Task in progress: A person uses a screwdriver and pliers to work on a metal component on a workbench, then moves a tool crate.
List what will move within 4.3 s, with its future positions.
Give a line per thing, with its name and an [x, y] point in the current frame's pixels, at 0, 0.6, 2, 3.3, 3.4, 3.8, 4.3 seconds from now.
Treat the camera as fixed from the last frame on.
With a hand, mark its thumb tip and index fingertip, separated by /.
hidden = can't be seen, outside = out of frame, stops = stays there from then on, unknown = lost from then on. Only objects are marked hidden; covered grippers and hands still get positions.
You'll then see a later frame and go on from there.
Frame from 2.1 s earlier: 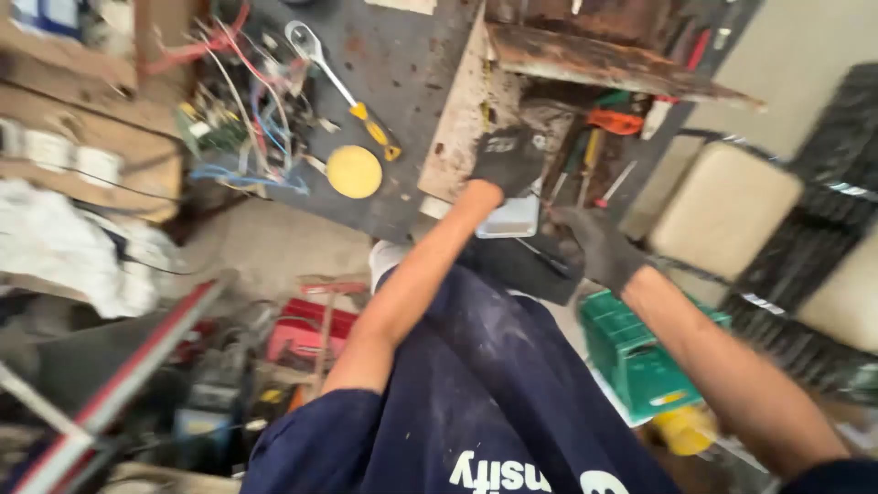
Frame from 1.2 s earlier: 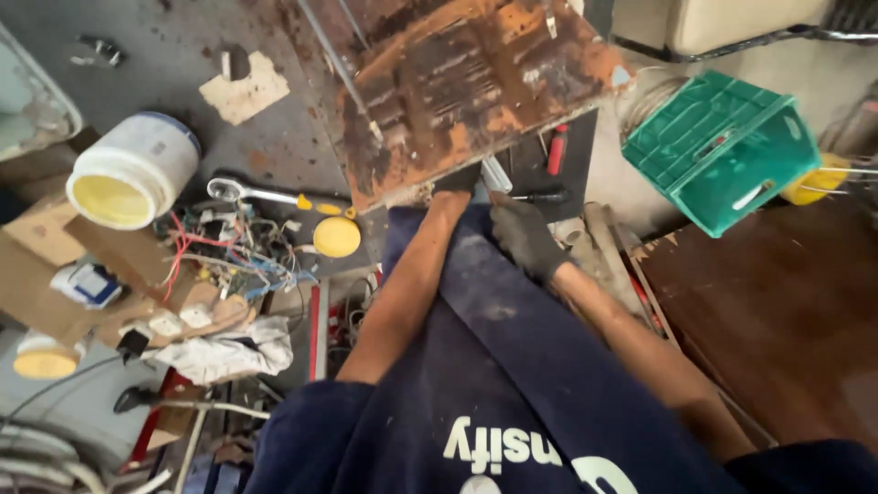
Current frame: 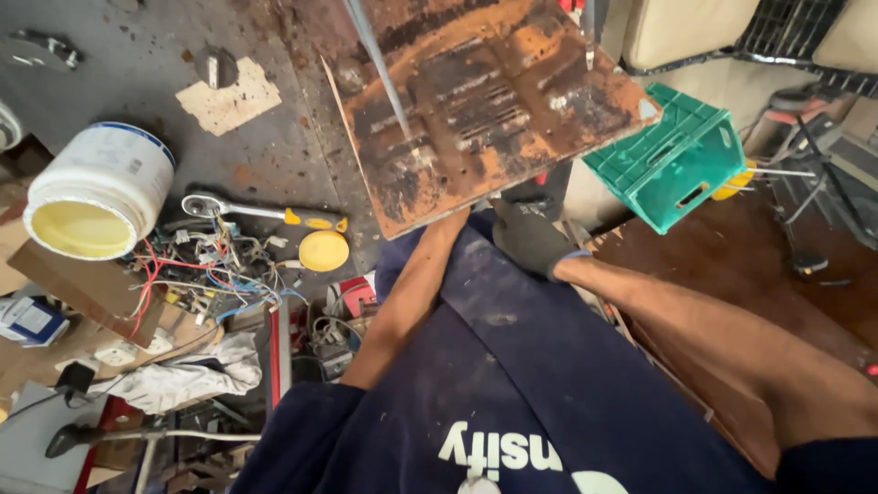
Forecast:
light grey metal plate with small motor: hidden hidden [477, 179] [453, 181] stops
red-handled screwdriver: [542, 178] [542, 178] [542, 178] [569, 168] [576, 179] [560, 189] [536, 224]
thin screwdriver with red shaft and dark handle: hidden hidden [494, 206] [355, 177] [351, 188] stops
left hand: [468, 152]/[465, 159] [462, 147]/[462, 157] [463, 122]/[462, 137] [370, 225]/[374, 186] [439, 211]/[412, 195] [482, 197]/[449, 164] [465, 190]/[448, 159]
right hand: [497, 223]/[488, 204] [495, 216]/[487, 200] [496, 224]/[485, 208] [560, 180]/[562, 165] [569, 187]/[564, 177] [560, 198]/[553, 181] [531, 236]/[535, 207]

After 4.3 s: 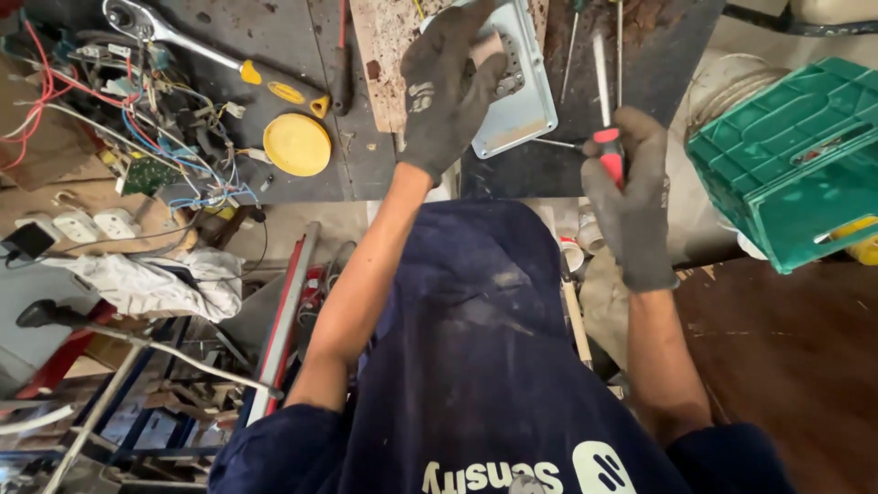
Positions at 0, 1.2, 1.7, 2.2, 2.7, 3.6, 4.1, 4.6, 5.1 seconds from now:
light grey metal plate with small motor: [502, 75] [499, 72] [500, 69] [499, 67] [439, 46] [501, 98] [498, 102] [508, 96] [506, 88]
red-handled screwdriver: [606, 134] [548, 146] [551, 144] [562, 142] [595, 75] [580, 79] stops
black-handled screwdriver: [569, 145] [569, 145] [569, 145] [569, 145] [569, 145] [633, 228] [599, 210] [588, 202] [531, 164]
left hand: [502, 69]/[486, 11] [516, 83]/[496, 19] [516, 85]/[497, 21] [514, 83]/[495, 17] [378, 16]/outside [519, 118]/[497, 63] [523, 108]/[509, 55] [528, 102]/[512, 57] [533, 96]/[517, 58]
right hand: [592, 164]/[612, 116] [551, 173]/[554, 134] [550, 171]/[553, 131] [558, 164]/[566, 123] [598, 95]/[611, 72] [643, 254]/[640, 222] [615, 233]/[595, 223] [582, 223]/[582, 181] [519, 183]/[519, 154]

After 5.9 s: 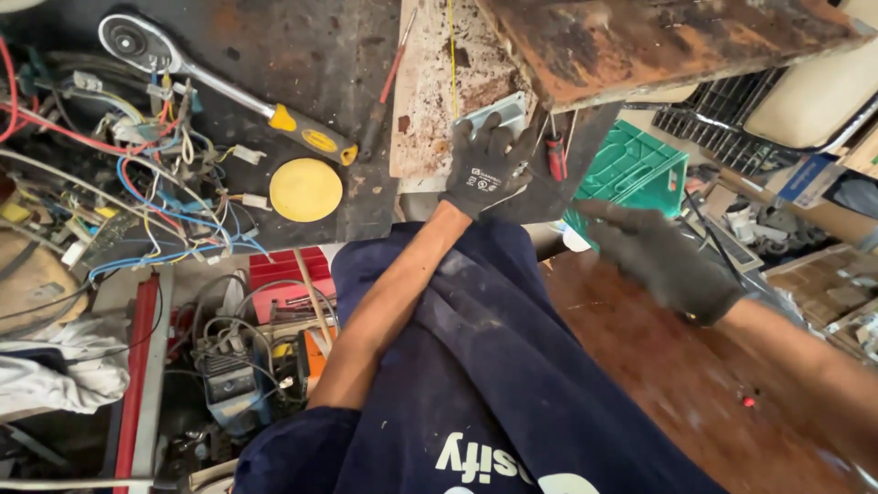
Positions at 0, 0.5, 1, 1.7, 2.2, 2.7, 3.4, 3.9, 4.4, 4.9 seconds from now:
light grey metal plate with small motor: [499, 137] [500, 142] [495, 158] [501, 152] [501, 151] [498, 152] [494, 150] [501, 141] stops
black-handled screwdriver: [576, 210] [573, 224] [595, 244] [560, 257] [558, 249] [542, 237] [529, 241] stops
left hand: [527, 153]/[534, 130] [527, 160]/[532, 132] [511, 177]/[533, 127] [500, 162]/[533, 125] [508, 172]/[531, 123] [516, 168]/[532, 134] [522, 169]/[532, 137] [522, 173]/[536, 131] [525, 176]/[535, 136] [526, 167]/[535, 132]
right hand: [587, 224]/[570, 199] [580, 249]/[576, 226] [601, 254]/[586, 226] [564, 269]/[553, 236] [568, 267]/[560, 234] [567, 246]/[548, 227] [545, 263]/[536, 232] [544, 261]/[542, 229] stops

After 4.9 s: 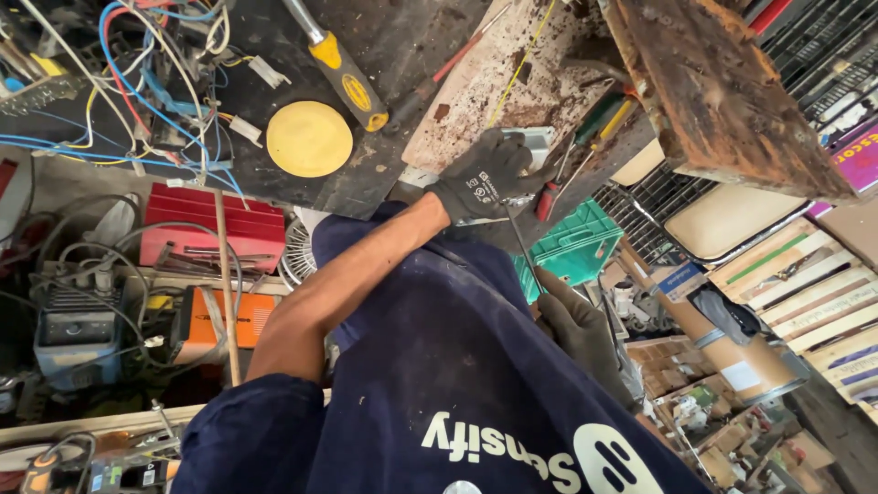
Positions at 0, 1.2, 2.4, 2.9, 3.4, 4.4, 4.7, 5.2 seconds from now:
light grey metal plate with small motor: [517, 169] [508, 170] [497, 169] [529, 184] [532, 188] [514, 180] stops
black-handled screwdriver: [534, 273] [525, 283] [560, 105] stops
long screwdriver with dark green handle: hidden hidden hidden hidden hidden hidden [451, 92] outside
left hand: [532, 201]/[553, 171] [523, 200]/[551, 162] [520, 176]/[534, 149] [584, 177]/[569, 155] [588, 178]/[573, 158] [456, 209]/[462, 184] [363, 192]/[368, 168] [348, 184]/[344, 157]
right hand: [542, 301]/[541, 269] [536, 316]/[530, 277] [655, 123]/[656, 102] unknown

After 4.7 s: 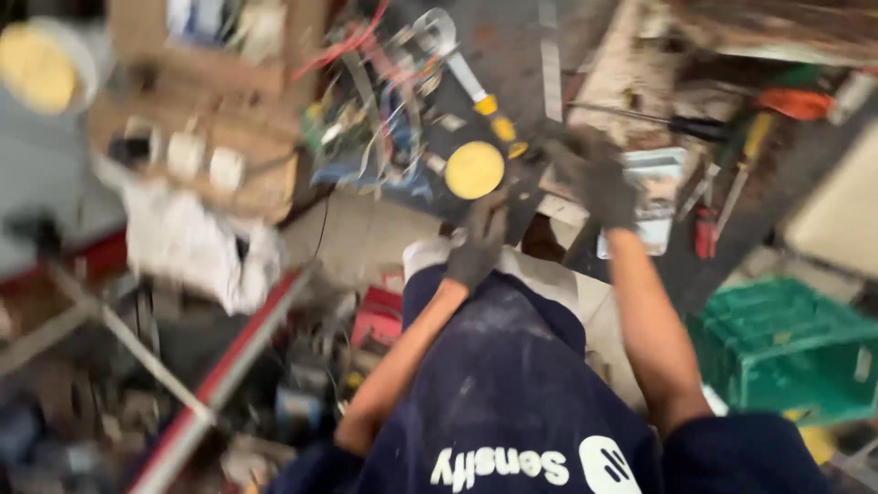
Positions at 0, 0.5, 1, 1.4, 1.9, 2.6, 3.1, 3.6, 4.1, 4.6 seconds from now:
rusty sheet-metal casing: [768, 27] [768, 27] [768, 27] [768, 27] [768, 27] [768, 27] [768, 27] [768, 27] [768, 27] outside
long screwdriver with dark green handle: [553, 117] [520, 64] stops
left hand: [500, 215]/[503, 197] [487, 204]/[486, 191] [549, 199]/[552, 189] [588, 202]/[588, 191] [591, 201]/[590, 193] [581, 199]/[578, 193] [582, 200]/[578, 196] [575, 200]/[572, 195] [719, 147]/[716, 141] [869, 75]/[853, 92]
right hand: [546, 149]/[562, 141] [530, 145]/[533, 129] [711, 253]/[711, 248] [733, 239]/[739, 231] [751, 242]/[751, 236] [680, 268]/[681, 264] [712, 270]/[711, 264] [702, 250]/[703, 250] [716, 242]/[718, 251] [711, 240]/[719, 249]

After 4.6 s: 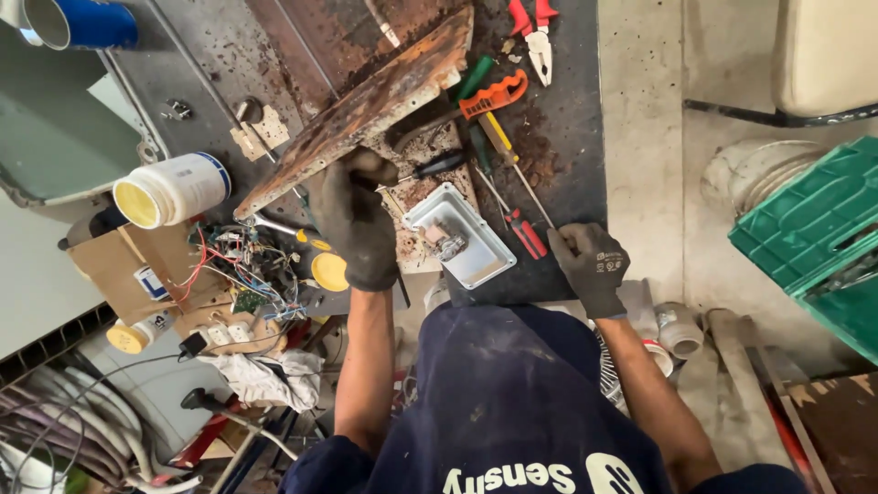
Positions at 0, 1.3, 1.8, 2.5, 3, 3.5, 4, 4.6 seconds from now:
rusty sheet-metal casing: [343, 89] hidden hidden [218, 108] [191, 198] [382, 109] [464, 67] [361, 131]
thin screwdriver with red shaft and dark handle: [344, 209] [344, 209] [344, 209] [344, 209] [344, 209] [344, 209] [344, 209] [364, 263]
right hand: [548, 229]/[565, 232] [550, 233]/[565, 235] [546, 226]/[564, 229] [560, 223]/[567, 234] [547, 220]/[552, 225] [454, 113]/[442, 100] [488, 75]/[490, 70] [392, 315]/[396, 301]

